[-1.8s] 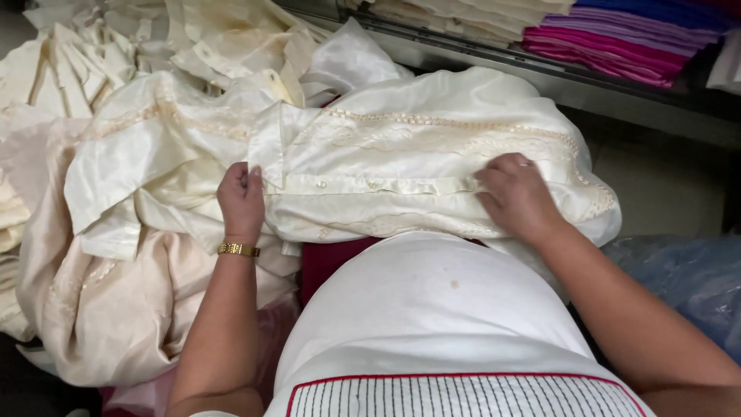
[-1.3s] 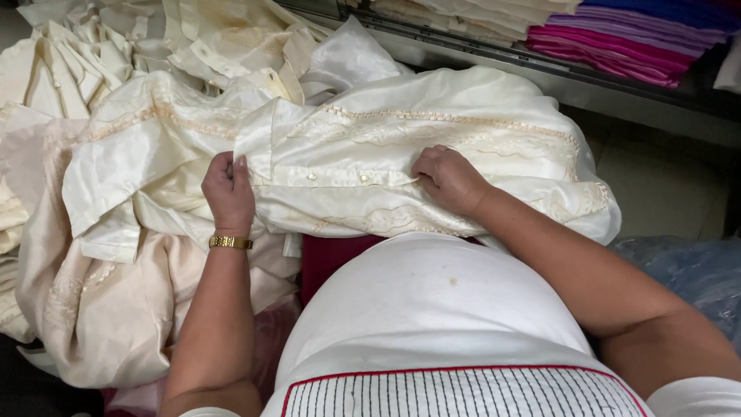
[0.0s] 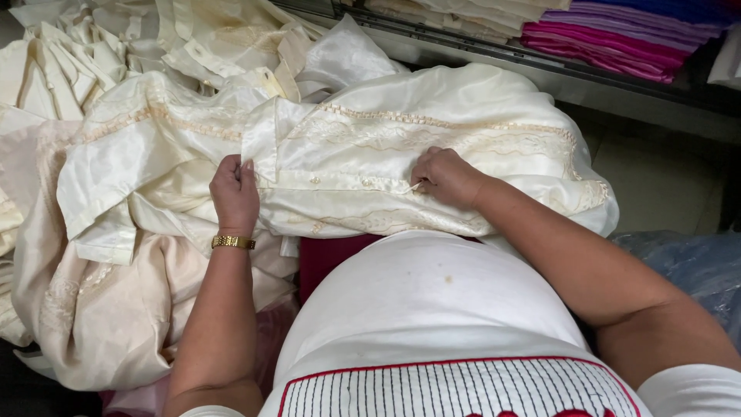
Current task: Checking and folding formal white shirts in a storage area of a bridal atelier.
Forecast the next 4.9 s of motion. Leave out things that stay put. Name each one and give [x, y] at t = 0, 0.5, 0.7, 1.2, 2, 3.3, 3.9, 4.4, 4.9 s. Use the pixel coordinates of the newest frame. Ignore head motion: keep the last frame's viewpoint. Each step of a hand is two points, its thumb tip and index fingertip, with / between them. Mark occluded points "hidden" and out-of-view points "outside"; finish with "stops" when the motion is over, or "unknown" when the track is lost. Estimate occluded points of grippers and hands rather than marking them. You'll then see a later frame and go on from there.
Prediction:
ivory satin embroidered formal shirt: [417, 152] [416, 156] [418, 155] [420, 155] [429, 163] [431, 169] [432, 170] [427, 168] [437, 157]
left hand: [244, 164]/[250, 165] [246, 164]/[250, 165] [249, 164]/[253, 165] [254, 168]/[258, 167] [261, 172]/[261, 169] [268, 183]/[271, 181] [276, 185]/[280, 184] [268, 178]/[266, 175] [434, 193]/[436, 167]
right hand: [416, 193]/[418, 190] [414, 205]/[415, 202] [417, 205]/[416, 202] [417, 204]/[418, 200] [419, 204]/[423, 202] [417, 217]/[418, 217] [421, 225]/[420, 224] [429, 196]/[433, 190] [431, 184]/[430, 179]

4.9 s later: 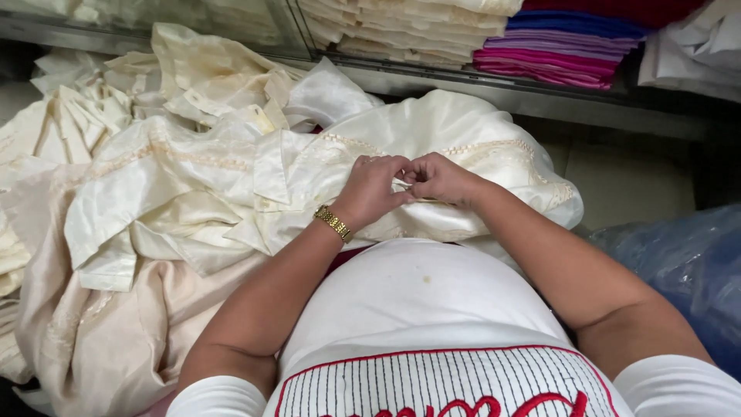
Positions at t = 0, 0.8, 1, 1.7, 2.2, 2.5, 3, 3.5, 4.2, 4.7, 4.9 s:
left hand: [411, 199]/[410, 175] [406, 194]/[403, 178] [406, 193]/[401, 182] [405, 193]/[403, 184] [403, 193]/[405, 185] [412, 203]/[410, 193] [408, 196]/[406, 193] [409, 191]/[410, 186] [406, 191]/[408, 189] [401, 199]/[399, 191] [367, 190]/[364, 180]
right hand: [409, 193]/[408, 189] [403, 184]/[406, 179] [403, 183]/[405, 179] [403, 191]/[406, 190] [405, 195]/[411, 196] [412, 198]/[410, 198] [411, 197]/[410, 194] [407, 202]/[400, 189] [410, 194]/[405, 179] [419, 190]/[414, 187] [431, 192]/[420, 192]

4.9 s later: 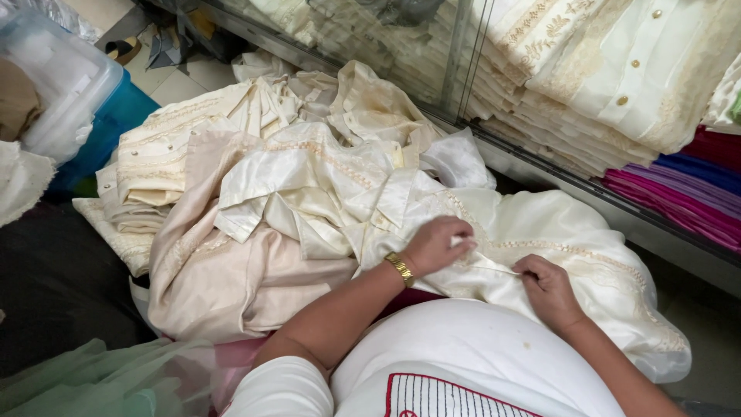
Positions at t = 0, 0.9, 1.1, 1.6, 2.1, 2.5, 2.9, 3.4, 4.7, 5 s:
ivory satin embroidered formal shirt: [507, 249] [494, 254] [499, 253] [492, 255] [500, 257] [511, 261] [487, 230] [475, 259] [474, 248] [456, 241]
left hand: [470, 249]/[470, 240] [381, 167]/[376, 160] [413, 179]/[405, 170] [322, 206]/[325, 192] [379, 192]/[383, 179] [393, 227]/[398, 206] [354, 161]/[336, 174] [320, 243]/[312, 248] [287, 227]/[288, 207] [251, 219]/[251, 204]
right hand: [523, 276]/[514, 272] [618, 292]/[639, 278] [619, 296]/[637, 297] [627, 356]/[622, 332] [606, 373]/[604, 371] [622, 321]/[623, 305] [587, 330]/[608, 341] [601, 259]/[602, 252] [643, 277]/[666, 276] [644, 279]/[629, 281]

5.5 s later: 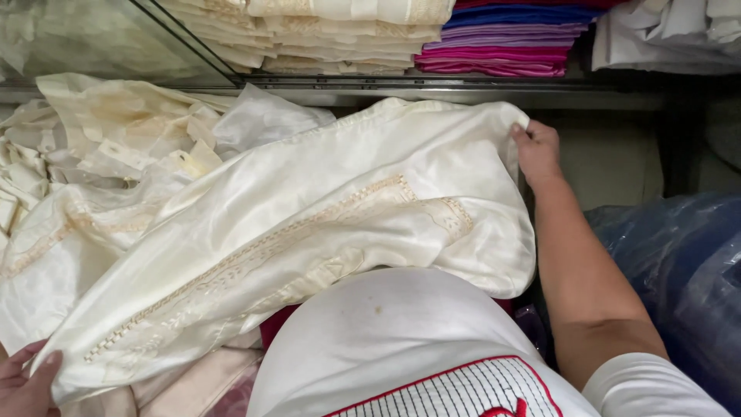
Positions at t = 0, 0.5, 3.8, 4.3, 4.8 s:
ivory satin embroidered formal shirt: [324, 220] [320, 214] hidden [341, 161] [306, 135]
right hand: [510, 129]/[507, 131] [495, 116]/[490, 111] unknown

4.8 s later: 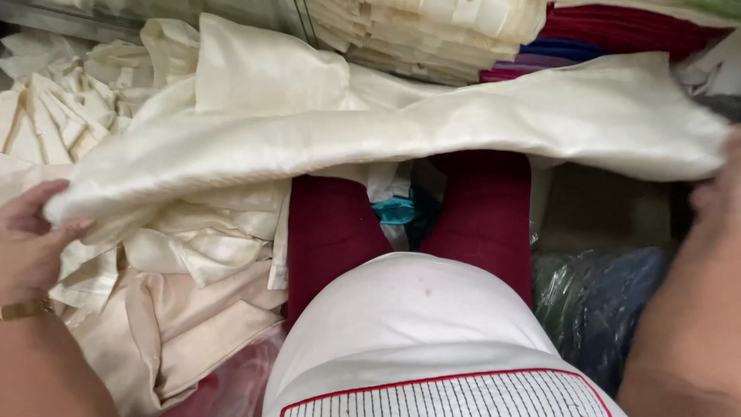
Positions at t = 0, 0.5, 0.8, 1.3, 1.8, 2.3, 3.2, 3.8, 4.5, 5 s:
ivory satin embroidered formal shirt: [376, 122] [348, 174] [332, 175] [339, 177] [336, 169] [331, 174] [344, 178] [359, 176] [343, 174] [341, 172]
left hand: [96, 218]/[69, 183] [138, 252]/[115, 237] [144, 256]/[139, 219] [213, 254]/[188, 231] [366, 220]/[358, 178] [366, 224]/[360, 186] [323, 287]/[322, 262] [360, 241]/[365, 213] [346, 234]/[350, 212] unknown
right hand: [717, 137]/[699, 135] [631, 206]/[629, 202] [574, 207]/[591, 183] [464, 239]/[462, 201] [376, 122]/[374, 118] [310, 115]/[296, 110] [572, 162]/[555, 159] [578, 201]/[586, 157] [573, 207]/[588, 186] [582, 190]/[582, 192]

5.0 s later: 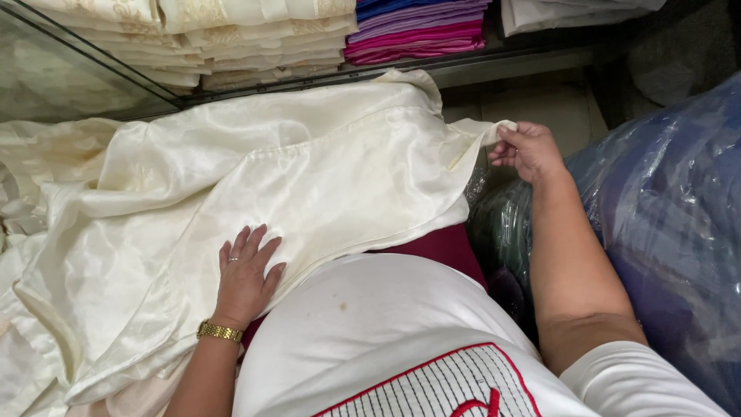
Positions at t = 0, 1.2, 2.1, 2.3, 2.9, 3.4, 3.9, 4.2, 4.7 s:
ivory satin embroidered formal shirt: [261, 203] [253, 202] [261, 206] [260, 214] [289, 199] [259, 216] [249, 231] [254, 228] [251, 239]
right hand: [496, 130]/[498, 131] [414, 80]/[411, 75] [411, 143]/[400, 112] [358, 146]/[334, 131] [509, 35]/[504, 38] [552, 105]/[549, 81] [549, 158]/[546, 147] [557, 169]/[551, 159] [480, 150]/[480, 122]

